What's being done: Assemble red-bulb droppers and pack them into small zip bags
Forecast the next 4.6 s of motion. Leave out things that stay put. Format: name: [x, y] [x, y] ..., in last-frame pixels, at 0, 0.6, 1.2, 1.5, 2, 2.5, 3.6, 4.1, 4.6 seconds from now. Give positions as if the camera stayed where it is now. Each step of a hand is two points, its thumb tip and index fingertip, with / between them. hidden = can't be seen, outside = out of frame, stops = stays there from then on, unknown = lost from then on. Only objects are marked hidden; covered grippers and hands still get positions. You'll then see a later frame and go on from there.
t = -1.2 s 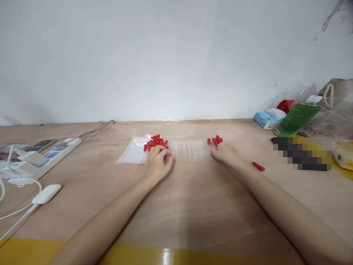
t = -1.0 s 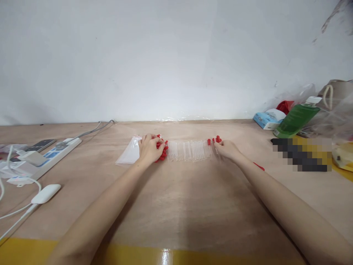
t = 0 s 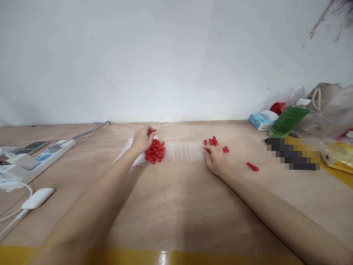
red rubber bulb: [153, 131] [176, 164] [179, 173] [179, 175] [197, 139] [216, 141] hidden hidden hidden
clear glass dropper tube: [203, 148] [189, 163] [190, 172] [189, 174] [207, 145] [219, 149] hidden hidden hidden
red rubber bulb: [142, 149] [142, 149] [142, 149] [142, 149] [142, 149] [142, 149] [142, 149] [141, 148] [155, 143]
clear glass dropper tube: hidden hidden hidden hidden hidden hidden [202, 152] [196, 158] [195, 158]
left hand: [155, 135]/[155, 134] [179, 166]/[180, 164] [183, 175]/[184, 176] [183, 176]/[183, 178] [177, 171]/[178, 160] [179, 174]/[183, 169] [150, 147]/[151, 146] [141, 151]/[143, 148] [157, 146]/[155, 144]
right hand: [206, 152]/[202, 148] [196, 165]/[190, 163] [196, 171]/[192, 173] [193, 173]/[192, 178] [205, 152]/[204, 155] [217, 145]/[218, 146] [206, 154]/[204, 153] [200, 161]/[195, 160] [198, 161]/[197, 162]

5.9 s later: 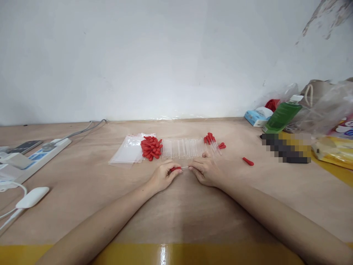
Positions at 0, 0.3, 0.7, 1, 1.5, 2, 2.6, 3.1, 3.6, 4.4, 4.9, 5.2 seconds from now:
red rubber bulb: [176, 169] [176, 168] [201, 135] [205, 138] [203, 138] [203, 138] [203, 138] [203, 138] [203, 138] [203, 138] [203, 138] hidden
clear glass dropper tube: [188, 168] [186, 167] [208, 145] [209, 148] hidden hidden hidden hidden hidden hidden hidden hidden
red rubber bulb: [248, 161] [248, 161] [248, 161] [248, 161] [248, 161] [212, 146] [198, 158] [192, 164] [193, 167] [191, 169] [219, 128] [210, 132]
clear glass dropper tube: hidden hidden hidden hidden hidden hidden [172, 147] [182, 164] [183, 168] [182, 169] [217, 143] [212, 145]
left hand: [181, 170]/[182, 170] [180, 169]/[182, 168] [179, 169]/[180, 163] [179, 169]/[182, 169] [179, 170]/[182, 169] [178, 146]/[175, 148] [179, 144]/[176, 145] [177, 168]/[181, 164] [177, 170]/[184, 167] [179, 171]/[185, 168] [181, 174]/[186, 167] [180, 174]/[185, 173]
right hand: [191, 167]/[191, 170] [188, 168]/[190, 172] [207, 144]/[209, 151] [207, 144]/[211, 152] [237, 158]/[244, 155] [211, 148]/[211, 149] [196, 160]/[193, 159] [193, 166]/[187, 163] [192, 169]/[189, 169] [188, 171]/[184, 169] [212, 130]/[213, 130] [205, 132]/[207, 131]

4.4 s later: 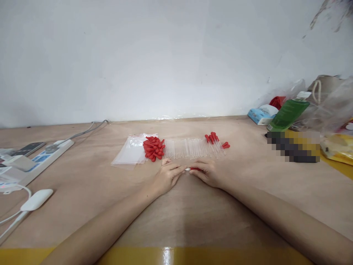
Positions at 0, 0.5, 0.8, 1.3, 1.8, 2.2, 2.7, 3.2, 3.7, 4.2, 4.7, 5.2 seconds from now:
red rubber bulb: [195, 169] [223, 127] [213, 131] [213, 136] hidden hidden hidden hidden hidden hidden hidden hidden
clear glass dropper tube: [186, 170] [221, 142] [216, 145] hidden hidden hidden hidden hidden hidden hidden hidden hidden
red rubber bulb: [225, 144] [225, 144] [225, 144] [225, 144] [226, 137] [223, 138] [209, 149] [196, 160] [196, 161] [197, 164] [194, 163] [194, 164]
clear glass dropper tube: hidden hidden hidden hidden hidden [180, 146] [183, 149] [185, 162] [185, 163] stops
red rubber bulb: [227, 146] [227, 146] [227, 146] [227, 146] [229, 145] [231, 146] [234, 148] stops
left hand: [183, 171]/[189, 169] [185, 175]/[190, 168] [184, 175]/[189, 174] [184, 175]/[189, 173] [178, 158]/[178, 159] [189, 145]/[183, 147] [183, 149]/[183, 150] [179, 164]/[183, 161] [177, 164]/[183, 162] [175, 165]/[184, 162] [181, 164]/[182, 164] [184, 165]/[185, 165]
right hand: [192, 171]/[188, 170] [216, 129]/[217, 129] [208, 132]/[210, 130] [225, 142]/[224, 143] [228, 134]/[230, 137] [220, 138]/[217, 133] [207, 151]/[206, 149] [197, 162]/[190, 160] [197, 164]/[190, 162] [196, 166]/[192, 165] [193, 164]/[191, 163] [192, 165]/[190, 165]

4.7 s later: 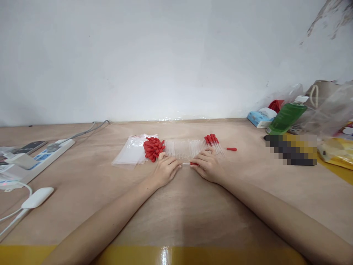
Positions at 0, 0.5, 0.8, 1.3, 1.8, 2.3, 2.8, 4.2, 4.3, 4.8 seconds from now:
red rubber bulb: [194, 163] [194, 165] [198, 157] [224, 130] [218, 140] stops
clear glass dropper tube: [185, 164] [185, 166] [187, 160] [226, 144] [222, 149] [222, 149] hidden hidden hidden hidden
red rubber bulb: [232, 149] [232, 149] [232, 149] [232, 149] [232, 149] [237, 146] [224, 137] [192, 165] [193, 166] [193, 162]
clear glass dropper tube: hidden hidden hidden hidden hidden hidden [178, 146] [183, 165] stops
left hand: [181, 165]/[182, 165] [183, 165]/[184, 166] [182, 165]/[183, 159] [179, 165]/[180, 160] [175, 159]/[174, 157] [176, 146]/[174, 146] [179, 144]/[177, 143] [178, 165]/[185, 164] [178, 165]/[185, 165] [183, 166]/[187, 162]
right hand: [193, 164]/[191, 164] [192, 166]/[190, 166] [194, 160]/[192, 155] [219, 131]/[220, 131] [225, 144]/[227, 145] [229, 148]/[232, 149] [219, 140]/[219, 137] [190, 167]/[186, 167] [190, 168]/[186, 167] [189, 164]/[185, 164]

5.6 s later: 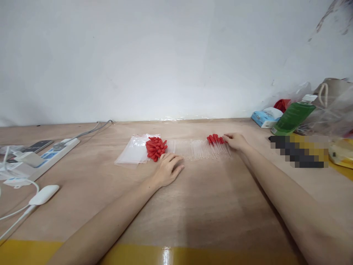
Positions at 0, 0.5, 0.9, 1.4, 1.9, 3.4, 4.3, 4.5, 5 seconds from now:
red rubber bulb: hidden hidden hidden hidden [159, 140] [178, 160] [180, 170] [181, 171] [183, 159]
clear glass dropper tube: hidden hidden hidden [207, 151] [194, 162] [192, 161] [191, 169] [191, 170] [194, 160]
left hand: [183, 166]/[184, 160] [183, 166]/[184, 162] [183, 166]/[184, 164] [181, 165]/[182, 164] [167, 146]/[166, 145] [180, 163]/[176, 160] [185, 170]/[187, 172] [186, 172]/[186, 173] [181, 167]/[182, 157]
right hand: [223, 137]/[223, 138] [212, 150]/[212, 152] [211, 149]/[212, 154] [211, 150]/[210, 150] [204, 164]/[204, 164] [196, 164]/[191, 162] [195, 168]/[190, 169] [194, 169]/[191, 171] [198, 162]/[191, 160]

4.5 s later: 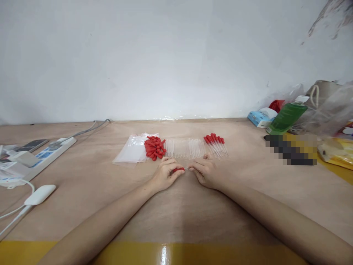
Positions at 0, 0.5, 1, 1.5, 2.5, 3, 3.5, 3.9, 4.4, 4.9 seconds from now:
red rubber bulb: [179, 169] [181, 157] [228, 140] hidden hidden hidden hidden hidden hidden hidden
clear glass dropper tube: [190, 169] [192, 159] [229, 149] hidden hidden hidden hidden hidden hidden hidden
red rubber bulb: hidden hidden hidden hidden hidden hidden [159, 151] [158, 151] [179, 166] [179, 162]
clear glass dropper tube: hidden hidden hidden hidden hidden [205, 146] [201, 151] [196, 156] [198, 156] [191, 162]
left hand: [184, 171]/[185, 171] [180, 166]/[180, 156] [178, 167]/[181, 160] [178, 167]/[180, 163] [166, 153]/[165, 149] [165, 151]/[167, 150] [162, 148]/[164, 147] [163, 147]/[164, 147] [175, 166]/[182, 162] [181, 163]/[182, 163]
right hand: [192, 168]/[189, 170] [197, 160]/[189, 159] [229, 141]/[226, 139] [212, 146]/[212, 148] [204, 143]/[208, 148] [207, 142]/[207, 145] unknown

